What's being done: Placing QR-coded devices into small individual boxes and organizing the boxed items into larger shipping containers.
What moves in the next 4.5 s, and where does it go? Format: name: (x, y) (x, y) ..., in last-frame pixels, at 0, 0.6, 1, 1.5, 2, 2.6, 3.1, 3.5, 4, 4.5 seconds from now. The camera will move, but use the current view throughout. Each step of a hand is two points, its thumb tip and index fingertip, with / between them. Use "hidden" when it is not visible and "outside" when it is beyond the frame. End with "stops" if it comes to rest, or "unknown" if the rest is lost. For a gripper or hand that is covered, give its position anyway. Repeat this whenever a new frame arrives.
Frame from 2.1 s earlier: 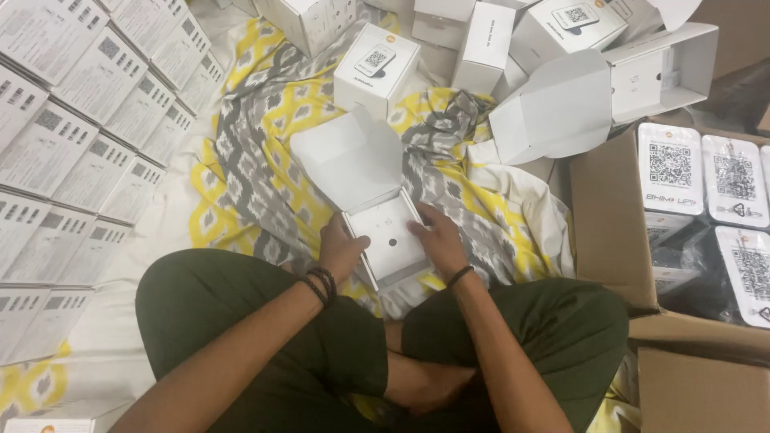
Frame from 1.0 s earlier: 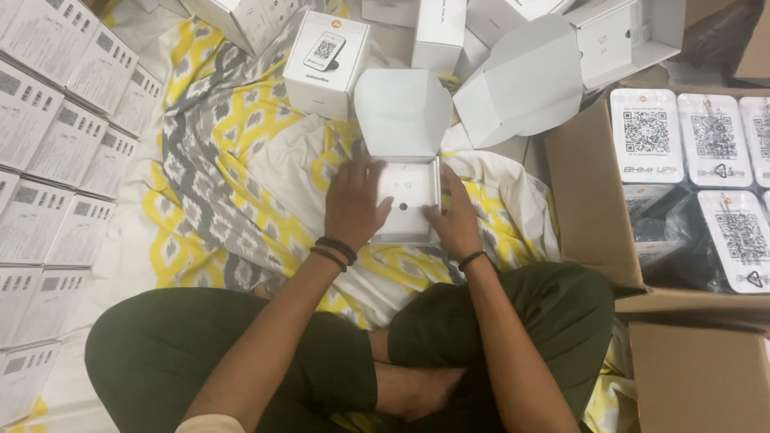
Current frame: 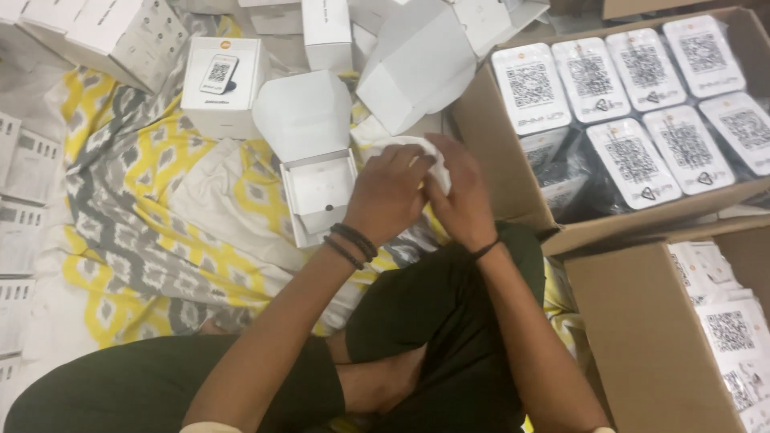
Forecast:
plastic-wrapped QR code device: (561, 190) (550, 186) (604, 155) (398, 188) (330, 194) (329, 198) (333, 203) (330, 203) (327, 203) (323, 195)
left hand: (421, 191)/(429, 162) (531, 185)/(536, 167) (505, 169)/(506, 135) (374, 165)/(367, 123) (298, 182)/(308, 182) (305, 189)/(295, 191) (310, 198)/(300, 184) (302, 198)/(293, 183) (324, 242)/(312, 194) (325, 241)/(314, 194)
right hand: (430, 177)/(433, 137) (558, 194)/(541, 180) (629, 138)/(628, 104) (408, 156)/(395, 145) (311, 162)/(308, 154) (311, 166)/(307, 153) (340, 188)/(345, 155) (339, 189)/(338, 158) (353, 247)/(340, 211) (347, 240)/(333, 209)

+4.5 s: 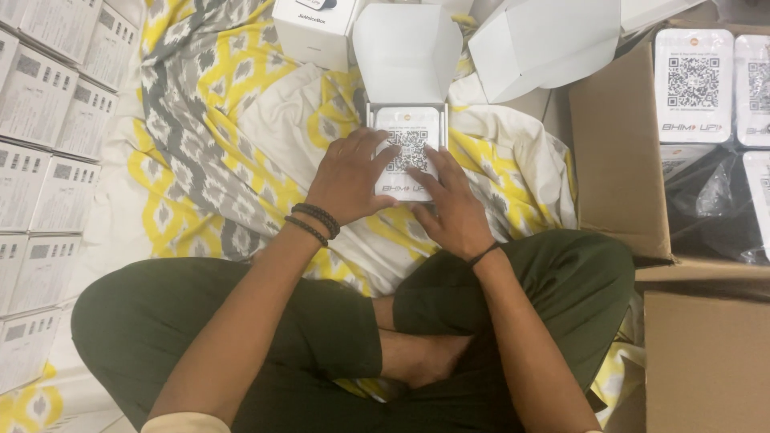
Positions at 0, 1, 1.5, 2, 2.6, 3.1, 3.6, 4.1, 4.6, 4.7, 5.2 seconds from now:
plastic-wrapped QR code device: (407, 153) (417, 151) (416, 180) (416, 180) (416, 180) (416, 180) (416, 180) hidden hidden hidden hidden
QR code card in clear sleeve: hidden hidden hidden (766, 361) outside outside (453, 154) (418, 156) (410, 171) stops
left hand: (392, 203)/(395, 149) (418, 197)/(415, 138) (657, 267)/(707, 213) (744, 397)/(758, 390) outside (753, 220)/outside (411, 149)/(399, 109) (390, 161)/(380, 135) (350, 55)/(371, 70) (336, 49)/(368, 68) (346, 86)/(369, 86)
right hand: (416, 208)/(412, 171) (426, 201)/(435, 158) (659, 289)/(716, 243) (727, 392)/(750, 381) outside outside (464, 145)/(484, 99) (436, 151)/(442, 120) (468, 53)/(443, 65) (488, 49)/(455, 66) (489, 108)/(474, 81)

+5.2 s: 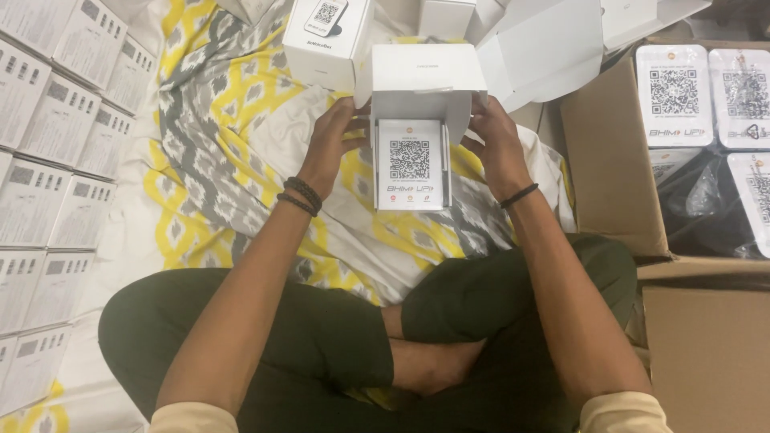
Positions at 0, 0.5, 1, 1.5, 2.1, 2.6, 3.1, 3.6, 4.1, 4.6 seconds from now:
white product box with hinged lid: (411, 150) (413, 150) (415, 159) (408, 174) (417, 167) (416, 157) (415, 148) (411, 149) (407, 155) (403, 174)
left hand: (346, 102)/(366, 102) (354, 109)/(372, 105) (353, 109)/(374, 109) (387, 208)/(384, 175) (373, 152)/(370, 140) (366, 123)/(370, 110) (366, 118)/(384, 103) (361, 126)/(372, 100) (366, 178)/(360, 128) (388, 189)/(363, 137)
right hand: (480, 118)/(464, 94) (463, 132)/(456, 114) (491, 128)/(473, 113) (450, 203)/(443, 177) (483, 157)/(461, 139) (492, 132)/(469, 118) (481, 131)/(465, 102) (466, 128)/(452, 109) (437, 167)/(447, 124) (428, 193)/(445, 140)

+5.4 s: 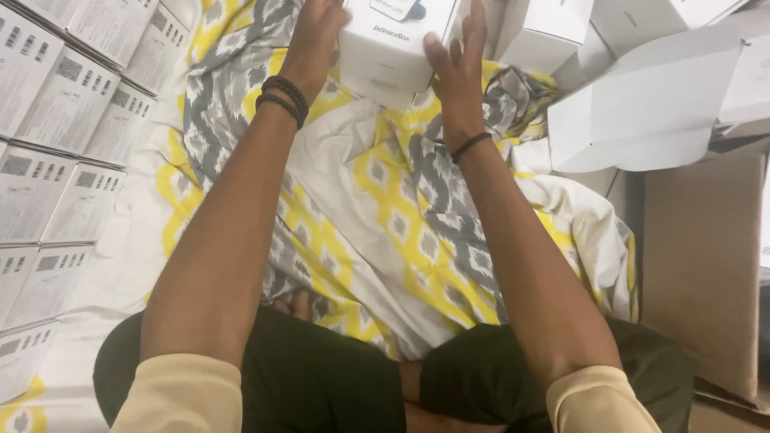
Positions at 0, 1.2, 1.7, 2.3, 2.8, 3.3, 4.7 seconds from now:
white product box with hinged lid: (392, 42) (415, 45) stops
white product box with hinged lid: hidden hidden hidden (573, 225) (512, 279) (500, 303) (499, 304)

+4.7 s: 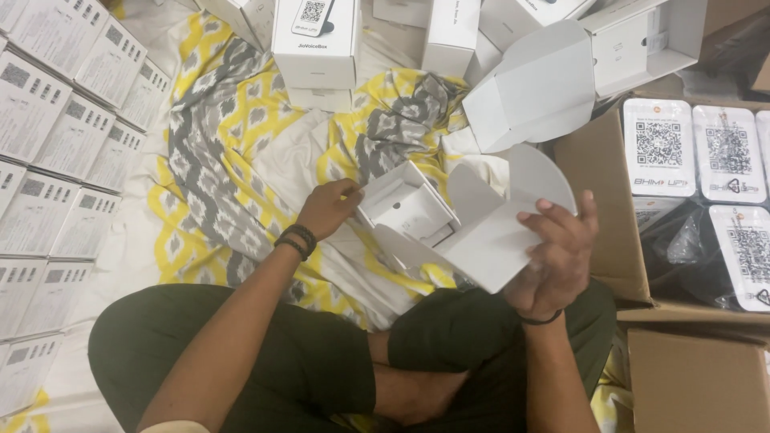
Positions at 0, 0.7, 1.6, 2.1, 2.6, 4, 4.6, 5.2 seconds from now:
white product box with hinged lid: (411, 216) (409, 206) (412, 241) (402, 209) (404, 196) (410, 190) stops
plastic-wrapped QR code device: (659, 147) (659, 147) (659, 147) (659, 147) (659, 147) (684, 129) (683, 109) (414, 191)
left hand: (361, 193)/(357, 196) (376, 221)/(364, 160) (356, 240)/(355, 234) (372, 240)/(359, 227) (378, 206)/(387, 185) (661, 92)/(636, 98) (638, 130)/(637, 102) (396, 225)/(398, 201)
right hand: (541, 242)/(533, 244) (572, 189)/(573, 179) (410, 255)/(399, 206) (407, 218)/(390, 194) (409, 205)/(405, 199) (685, 174)/(702, 150) (676, 151)/(703, 135) (423, 238)/(426, 217)

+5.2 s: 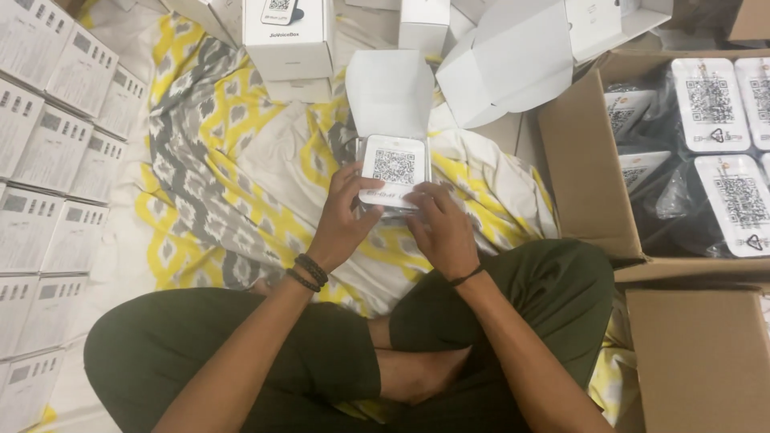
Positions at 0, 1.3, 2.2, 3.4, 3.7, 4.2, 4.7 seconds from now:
plastic-wrapped QR code device: (392, 172) (389, 186) (398, 201) (396, 187) (392, 183) stops
left hand: (381, 211)/(381, 186) (375, 154)/(368, 149) (390, 168)/(389, 134) (384, 173)/(377, 133) (383, 179)/(377, 148) (389, 183)/(377, 144) (392, 198)/(391, 142)
right hand: (409, 221)/(410, 199) (417, 193)/(418, 185) (428, 137)/(417, 145) (415, 162)/(433, 135) (415, 202)/(422, 186) (398, 229)/(414, 195) (386, 227)/(404, 175)

